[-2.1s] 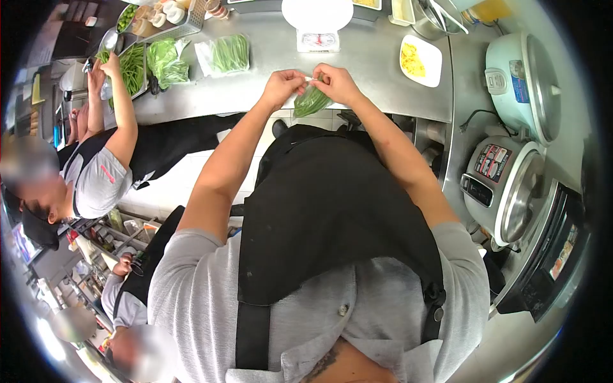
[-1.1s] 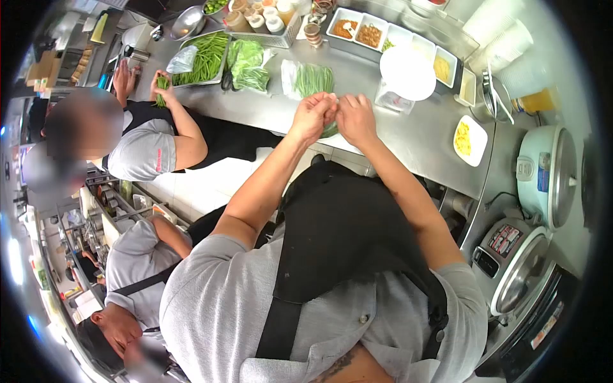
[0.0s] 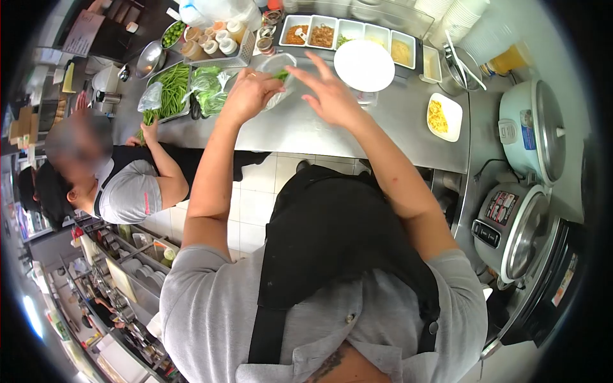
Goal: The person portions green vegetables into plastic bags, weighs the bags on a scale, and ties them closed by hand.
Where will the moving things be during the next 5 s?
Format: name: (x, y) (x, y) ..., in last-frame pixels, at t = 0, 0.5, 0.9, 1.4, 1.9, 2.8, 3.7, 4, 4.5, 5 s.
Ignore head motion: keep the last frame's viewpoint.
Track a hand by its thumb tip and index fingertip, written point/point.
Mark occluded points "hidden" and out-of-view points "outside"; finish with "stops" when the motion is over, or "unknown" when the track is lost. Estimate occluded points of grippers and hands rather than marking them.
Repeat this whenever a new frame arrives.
clear plastic bag of green beans: (278, 80) (298, 116) (313, 111) (367, 56) (364, 64) (372, 66) (315, 111) (267, 150) (242, 182) (216, 180)
left hand: (280, 86)/(278, 86) (281, 119)/(279, 113) (299, 90)/(298, 82) (344, 38)/(340, 24) (310, 119)/(307, 119) (316, 137)/(312, 138) (284, 82)/(297, 97) (252, 129)/(261, 132) (235, 177)/(240, 184) (218, 193)/(223, 197)
right hand: (305, 92)/(294, 76) (320, 111)/(321, 112) (321, 110)/(317, 84) (380, 43)/(380, 43) (374, 54)/(385, 54) (417, 68)/(407, 70) (302, 101)/(300, 96) (270, 130)/(264, 125) (176, 86)/(174, 86) (173, 78)/(173, 77)

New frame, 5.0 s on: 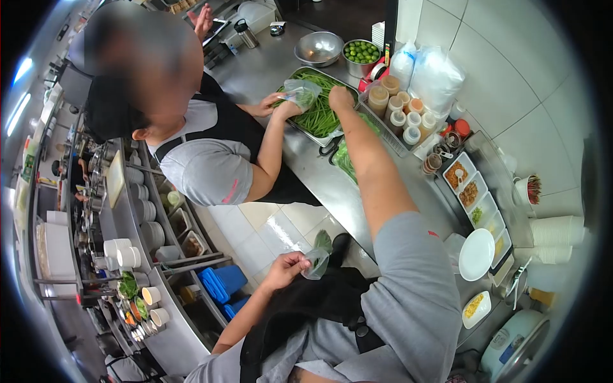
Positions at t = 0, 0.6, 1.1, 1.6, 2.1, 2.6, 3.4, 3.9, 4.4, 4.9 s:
clear plastic bag of green beans: (319, 255) (357, 258) (427, 264) (425, 285) (426, 285) (420, 281) (430, 280) (432, 277) (434, 280) (435, 300)
small bunch of green beans: (337, 103) (393, 147) (422, 261) (426, 283) hidden hidden hidden hidden hidden hidden
left hand: (308, 263)/(308, 268) (353, 249)/(347, 258) (426, 254)/(419, 265) (429, 274)/(417, 282) (424, 267)/(411, 275) (411, 278)/(427, 267) (423, 261)/(426, 260) (424, 260)/(426, 261) (432, 262)/(435, 262) (435, 299)/(445, 300)
right hand: (336, 98)/(334, 95) (393, 145)/(388, 143) (422, 272)/(422, 267) (421, 293)/(426, 294) (434, 307)/(448, 296) (426, 284)/(428, 277) (448, 283)/(449, 280) (451, 280)/(451, 279) (449, 285)/(452, 282) (429, 308)/(449, 293)

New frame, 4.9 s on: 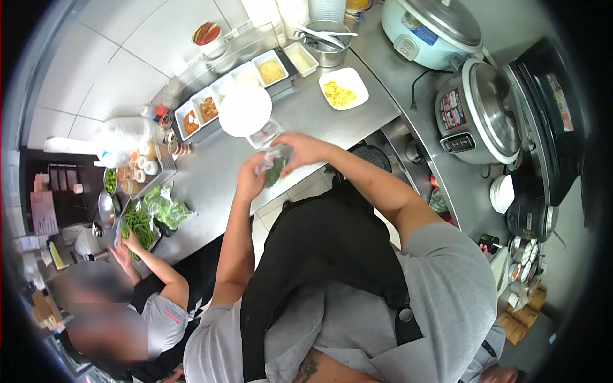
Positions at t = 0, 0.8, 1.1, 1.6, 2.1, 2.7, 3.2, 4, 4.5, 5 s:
clear plastic bag of green beans: (274, 167) (303, 151) (296, 154) (291, 149) (295, 142) (298, 139) (303, 211) (267, 225) (309, 167) (302, 114)
left hand: (269, 168)/(273, 155) (317, 168)/(296, 125) (314, 160)/(305, 144) (308, 150)/(303, 143) (317, 158)/(303, 145) (313, 156)/(298, 151) (318, 197)/(315, 183) (277, 214)/(271, 203) (310, 159)/(295, 140) (288, 113)/(303, 104)
right hand: (284, 173)/(275, 146) (298, 147)/(304, 145) (297, 147)/(302, 146) (298, 143)/(302, 144) (296, 139)/(298, 137) (299, 138)/(301, 138) (275, 198)/(260, 201) (259, 232)/(255, 227) (287, 151)/(295, 149) (274, 92)/(297, 100)

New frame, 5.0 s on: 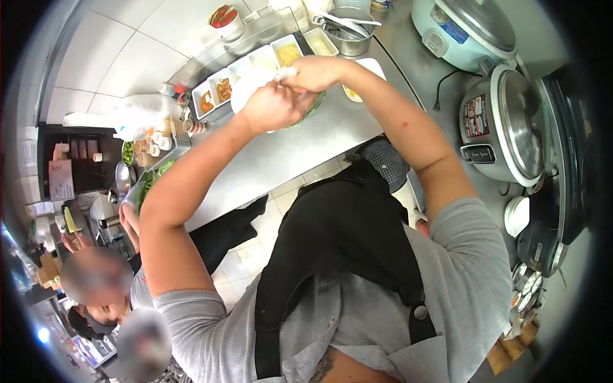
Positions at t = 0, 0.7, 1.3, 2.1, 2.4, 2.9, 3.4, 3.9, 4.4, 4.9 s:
clear plastic bag of green beans: (306, 105) (312, 166) (299, 182) (289, 141) (290, 141) (287, 141) (295, 133) (302, 131) (314, 156) (320, 150)
left hand: (292, 103)/(309, 94) (303, 154)/(302, 153) (285, 175)/(286, 178) (293, 150)/(295, 155) (287, 152)/(292, 155) (286, 154)/(289, 155) (282, 153)/(284, 153) (287, 151)/(287, 149) (295, 149)/(300, 141) (300, 148)/(305, 143)
right hand: (278, 81)/(303, 90) (301, 132)/(310, 143) (290, 166)/(291, 169) (293, 159)/(288, 158) (288, 161)/(285, 159) (284, 156)/(277, 150) (283, 157)/(279, 154) (285, 151)/(286, 149) (297, 145)/(296, 143) (308, 137)/(305, 136)

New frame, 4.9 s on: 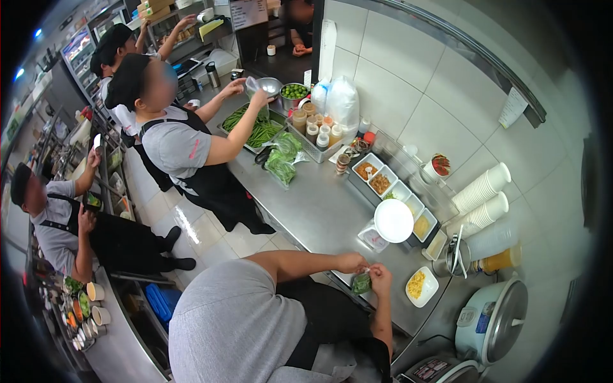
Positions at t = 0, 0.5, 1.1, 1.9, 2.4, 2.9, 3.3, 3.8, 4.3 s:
clear plastic bag of green beans: (361, 282) (360, 284) (354, 284) (336, 268) (306, 203) (304, 164) stops
clear plastic bag of green beans: (259, 103) (259, 103) (259, 103) (259, 103) (259, 103) (324, 195) (335, 244) (354, 256) (352, 252)
left hand: (362, 269)/(366, 270) (361, 268)/(365, 269) (362, 262)/(363, 264) (345, 249)/(338, 258) (309, 181)/(307, 193) (307, 193)/(310, 180) (331, 230)/(337, 224) (350, 249)/(353, 244) (357, 249)/(356, 245)
right hand: (370, 270)/(371, 268) (367, 272)/(367, 270) (366, 270)/(367, 271) (344, 257)/(343, 253) (312, 206)/(315, 191) (329, 202)/(327, 196) (350, 241)/(346, 238) (372, 261)/(372, 258) (372, 259)/(382, 244)

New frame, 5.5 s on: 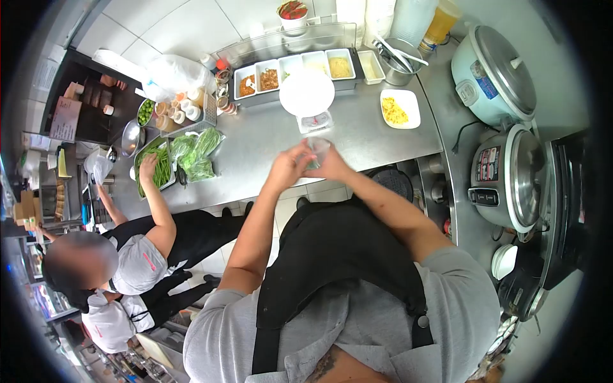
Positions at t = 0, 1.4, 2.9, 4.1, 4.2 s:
clear plastic bag of green beans: (315, 155) (320, 142) (305, 146) (298, 89) (300, 89)
left hand: (312, 159)/(309, 157) (327, 161)/(327, 154) (293, 132)/(296, 129) (288, 75)/(282, 75) (288, 77)/(282, 73)
right hand: (304, 170)/(303, 146) (313, 143)/(316, 139) (349, 140)/(355, 144) (361, 170)/(364, 173) (362, 170)/(365, 173)

